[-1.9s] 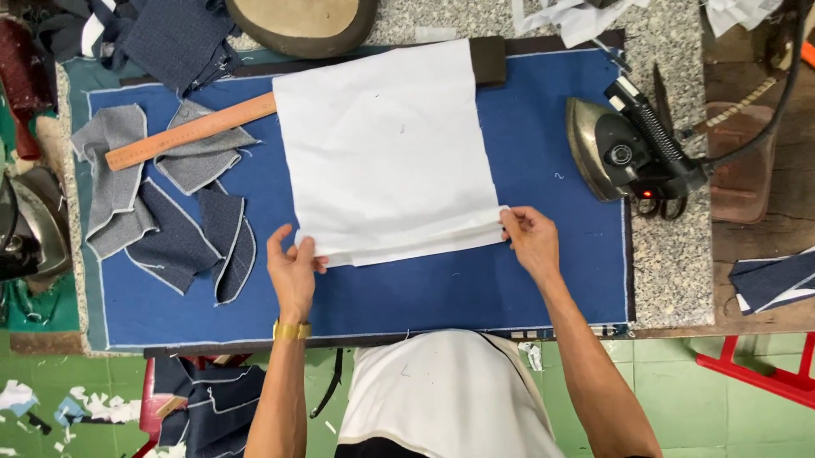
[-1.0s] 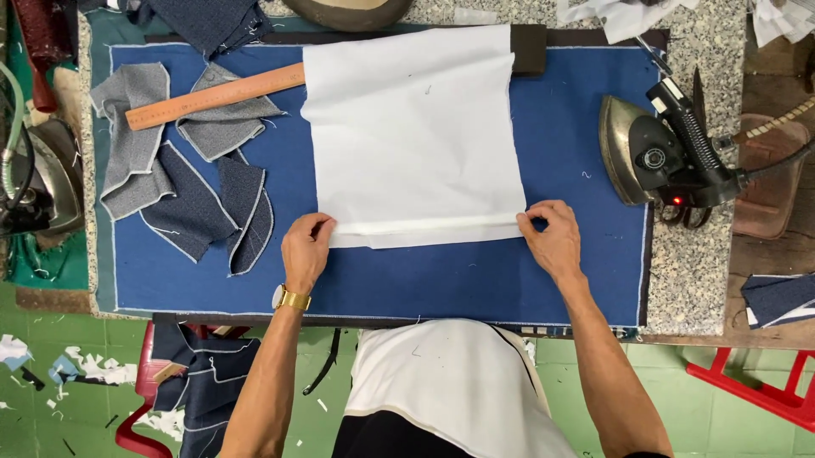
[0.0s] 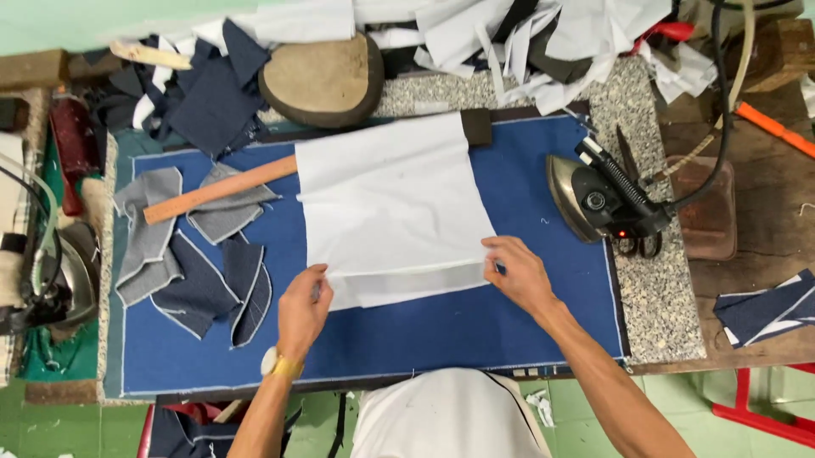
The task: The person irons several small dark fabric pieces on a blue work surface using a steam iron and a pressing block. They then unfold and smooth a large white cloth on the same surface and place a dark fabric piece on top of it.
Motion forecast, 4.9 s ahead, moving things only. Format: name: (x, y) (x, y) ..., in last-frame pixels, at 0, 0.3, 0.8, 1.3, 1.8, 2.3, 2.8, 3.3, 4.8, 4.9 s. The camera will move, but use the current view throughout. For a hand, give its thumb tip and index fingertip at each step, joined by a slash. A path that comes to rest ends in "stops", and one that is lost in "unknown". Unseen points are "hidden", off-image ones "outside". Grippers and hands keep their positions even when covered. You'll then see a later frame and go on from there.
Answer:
large white cloth: (391, 211) (417, 286) (386, 154) (380, 39) (408, 163) (410, 181) (407, 187) (407, 177) stops
left hand: (324, 282)/(328, 279) (277, 345)/(283, 348) (198, 15)/outside (45, 76)/(58, 73) (347, 277)/(352, 275) (351, 286)/(346, 270) (374, 260)/(364, 233) (377, 269)/(366, 240) (332, 303)/(328, 302) (337, 306)/(331, 304)
right hand: (489, 261)/(488, 262) (565, 339)/(564, 341) outside/(503, 24) (661, 25)/(644, 6) (493, 269)/(486, 263) (506, 268)/(501, 253) (462, 244)/(475, 213) (462, 255)/(480, 222) (453, 275)/(473, 244) (452, 275)/(473, 244)

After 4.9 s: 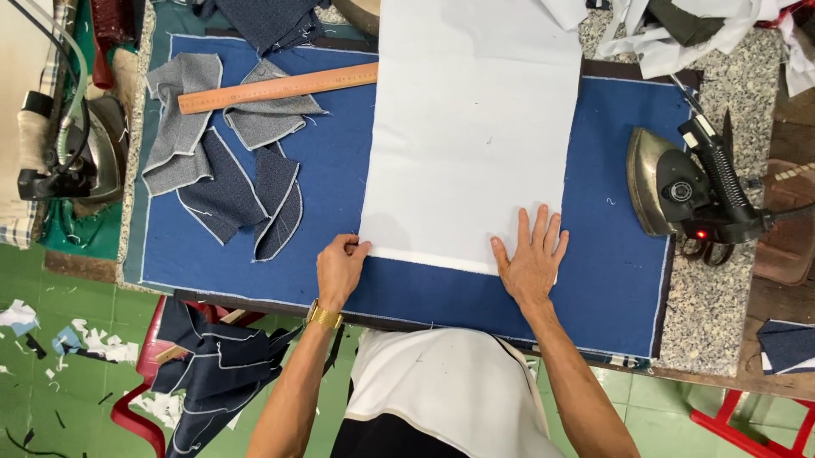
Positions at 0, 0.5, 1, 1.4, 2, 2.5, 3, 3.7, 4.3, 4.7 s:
grey fabric piece with white stitched edges: (267, 109) (267, 109) (267, 109) (267, 109) (267, 109) (267, 109) (267, 109) (210, 48) (523, 245) (497, 241)
left hand: (366, 245)/(359, 242) (368, 250)/(365, 256) (364, 249)/(353, 263) (393, 227)/(379, 202) (413, 229)/(407, 199) (271, 225)/(250, 219) (256, 179)/(245, 172) (208, 95)/(187, 113) (432, 191)/(425, 197) (426, 223)/(420, 233)
right hand: (494, 240)/(523, 212) (493, 240)/(522, 212) (495, 241)/(522, 213) (490, 239)/(515, 210) (495, 247)/(518, 217) (495, 247)/(519, 216) (496, 245)/(520, 216) (496, 245)/(519, 217) (607, 267)/(575, 248) (572, 261)/(578, 243)

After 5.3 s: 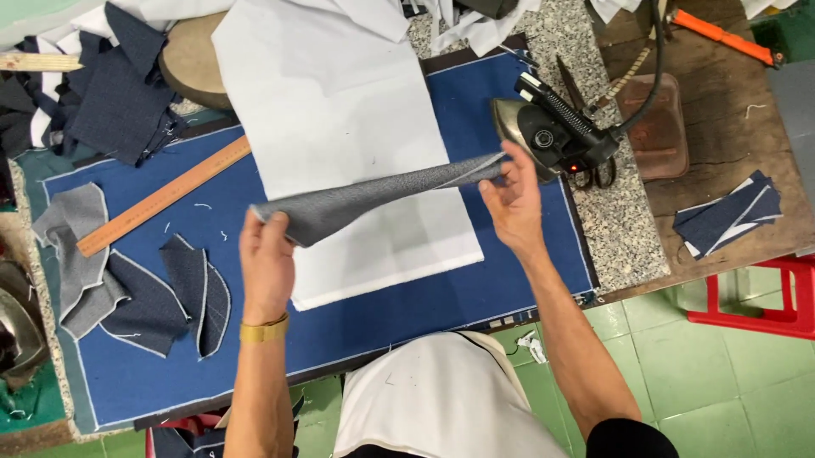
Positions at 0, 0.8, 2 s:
grey fabric piece with white stitched edges: (376, 195) (379, 219) (374, 235)
left hand: (278, 216)/(279, 206) (321, 267)/(304, 256) (312, 277)/(294, 266)
right hand: (486, 184)/(511, 146) (461, 225)/(465, 214) (458, 245)/(462, 231)

